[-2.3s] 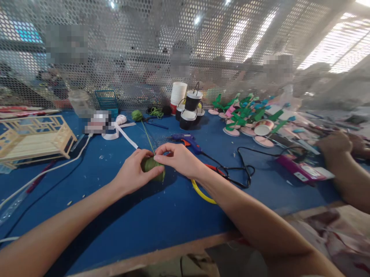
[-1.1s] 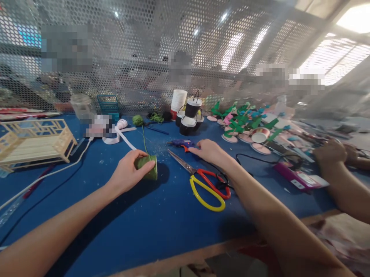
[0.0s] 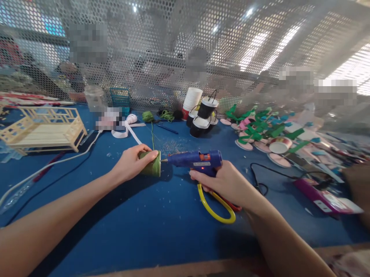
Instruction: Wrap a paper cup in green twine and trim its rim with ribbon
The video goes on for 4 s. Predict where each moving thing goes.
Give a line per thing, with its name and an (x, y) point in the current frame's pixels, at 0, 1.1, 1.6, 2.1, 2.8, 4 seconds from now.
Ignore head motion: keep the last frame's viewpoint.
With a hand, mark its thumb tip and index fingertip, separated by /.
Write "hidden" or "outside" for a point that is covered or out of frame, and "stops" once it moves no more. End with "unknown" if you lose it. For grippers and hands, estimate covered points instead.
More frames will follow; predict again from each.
blue hot glue gun: (199, 162) (199, 163) (198, 165) (197, 160) (202, 150) (208, 149)
left hand: (157, 151)/(153, 158) (159, 153)/(153, 159) (158, 154)/(153, 159) (158, 154)/(153, 159) (156, 153)/(152, 158) (160, 161)/(152, 150)
right hand: (190, 172)/(200, 180) (190, 174)/(206, 181) (190, 176)/(204, 184) (189, 172)/(200, 179) (192, 161)/(202, 169) (155, 145)/(161, 147)

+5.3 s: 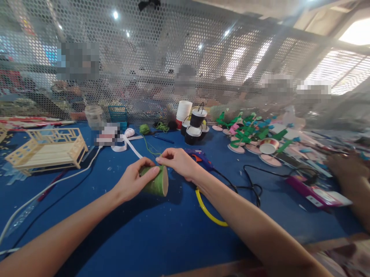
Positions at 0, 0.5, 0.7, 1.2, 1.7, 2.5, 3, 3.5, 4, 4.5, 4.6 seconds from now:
paper cup wrapped in green twine: (155, 181) (154, 184) (156, 184) (161, 177) (162, 179) (161, 179) (158, 170) (166, 179) (155, 166) stops
scissors with red and yellow handles: (208, 205) (208, 205) (208, 205) (208, 205) (208, 205) (208, 205) (208, 205) (204, 187) (202, 184) (214, 173) (214, 172)
green twine strand: (150, 149) (148, 150) (149, 150) (150, 146) (149, 146) (150, 146) (151, 140) stops
left hand: (159, 166)/(156, 171) (156, 162)/(161, 170) (152, 156)/(159, 169) (167, 198)/(162, 158) (167, 199)/(161, 158) (168, 198)/(163, 157) (167, 186)/(159, 158) (167, 199)/(172, 162) (147, 152)/(160, 162) (142, 154)/(156, 157) (143, 156)/(155, 157)
right hand: (153, 160)/(160, 162) (160, 168)/(157, 166) (162, 166)/(159, 169) (165, 163)/(162, 161) (165, 164)/(166, 167) (165, 165)/(163, 160) (174, 151)/(181, 166) (206, 192)/(201, 183) (212, 194)/(202, 173) (203, 178)/(206, 177) (204, 174)/(206, 174)

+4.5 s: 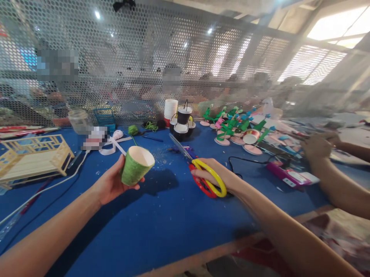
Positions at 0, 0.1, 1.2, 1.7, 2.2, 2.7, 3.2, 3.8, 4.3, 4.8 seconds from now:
paper cup wrapped in green twine: (136, 165) (138, 166) (132, 179) (134, 186) (133, 190) (134, 190) (137, 175) (143, 175) (143, 168) (150, 169)
scissors with red and yellow handles: (198, 168) (198, 167) (194, 195) (183, 193) (179, 194) (178, 194) (184, 171) (200, 187) stops
left hand: (126, 156)/(141, 159) (127, 159)/(141, 159) (123, 160)/(135, 165) (126, 162)/(137, 169) (128, 166)/(140, 173) (128, 168)/(141, 174) (138, 176)/(137, 161) (151, 189)/(139, 166) (154, 180)/(147, 157) (150, 178)/(145, 162)
right hand: (190, 173)/(192, 173) (190, 170)/(192, 170) (190, 214)/(179, 196) (171, 220)/(171, 187) (168, 229)/(166, 187) (162, 214)/(167, 191) (183, 177)/(182, 165) (151, 171)/(160, 177) (150, 165)/(152, 166) (157, 162)/(156, 161)

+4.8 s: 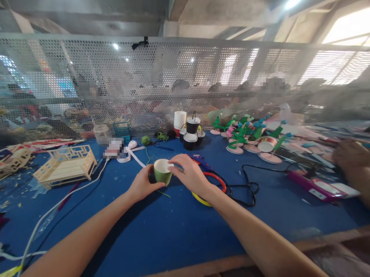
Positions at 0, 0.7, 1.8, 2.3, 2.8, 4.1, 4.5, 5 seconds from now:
white ribbon strip: (136, 158) (136, 158) (136, 158) (136, 158) (136, 158) (162, 164) (160, 169) (157, 173)
left hand: (162, 183)/(158, 168) (164, 178)/(154, 154) (171, 180)/(176, 174) (184, 199)/(184, 179) (137, 157)/(141, 158) (161, 166)/(154, 172) (157, 169)/(152, 174) (150, 176)/(145, 180)
right hand: (168, 167)/(168, 165) (170, 175)/(171, 172) (187, 157)/(169, 170) (172, 174)/(170, 207) (180, 156)/(177, 164) (196, 147)/(194, 142) (170, 172)/(171, 176) (169, 172)/(172, 177)

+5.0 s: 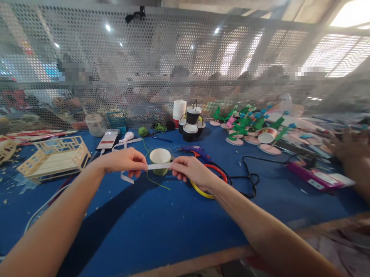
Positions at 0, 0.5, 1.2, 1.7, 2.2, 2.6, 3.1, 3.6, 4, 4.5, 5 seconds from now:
paper cup wrapped in green twine: (160, 162) (160, 162) (160, 162) (160, 162) (164, 177) (170, 180) (166, 170) (151, 165) (150, 164) (152, 165) (149, 162)
blue hot glue gun: (195, 152) (195, 152) (195, 152) (195, 152) (196, 150) (195, 135) (196, 136) (189, 155) stops
white ribbon strip: (155, 166) (165, 165) (148, 164) (162, 163) (170, 165) (175, 163) (172, 157) (153, 145) (152, 144) (156, 147) (152, 144)
left hand: (148, 169)/(143, 174) (165, 166)/(161, 169) (138, 163)/(138, 168) (160, 168)/(160, 168) (166, 168)/(166, 167) (169, 165)/(173, 160) (165, 179)/(166, 161) (155, 163)/(153, 157) (154, 162)/(151, 156) (157, 168)/(154, 158) (154, 163)/(151, 154)
right hand: (169, 165)/(171, 171) (172, 155)/(169, 163) (168, 163)/(168, 167) (167, 164)/(168, 167) (196, 149)/(198, 147) (197, 146)/(196, 143) (191, 149)/(190, 149) (184, 165)/(189, 168) stops

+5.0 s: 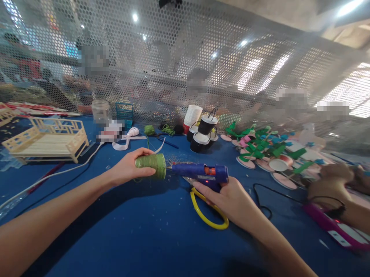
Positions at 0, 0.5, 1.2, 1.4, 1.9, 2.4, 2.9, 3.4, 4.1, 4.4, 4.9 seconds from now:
paper cup wrapped in green twine: (151, 166) (153, 170) (151, 167) (151, 166) (154, 169) (153, 167) (149, 161) (157, 168) (166, 179) (171, 182) (173, 185)
blue hot glue gun: (204, 172) (206, 171) (206, 173) (206, 171) (207, 166) (207, 167) (208, 165) (192, 161) (198, 163) stops
white ribbon strip: (160, 147) (165, 150) (158, 144) (158, 144) (166, 150) (166, 149) (151, 140) (160, 146) (155, 153) (158, 157) (160, 166)
left hand: (156, 170)/(154, 157) (158, 175)/(157, 160) (157, 167)/(155, 156) (157, 167)/(154, 157) (159, 177)/(158, 158) (159, 174)/(157, 157) (153, 157)/(150, 152) (163, 174)/(156, 158) (160, 162)/(154, 168) (162, 164)/(158, 167) (165, 168)/(160, 167)
right hand: (192, 181)/(197, 188) (194, 180)/(201, 186) (193, 183)/(200, 191) (194, 182)/(202, 190) (196, 175)/(202, 189) (196, 176)/(197, 186) (196, 175)/(203, 185) (192, 162)/(199, 168) (179, 174)/(178, 171) (181, 175)/(181, 173) (182, 177)/(181, 175)

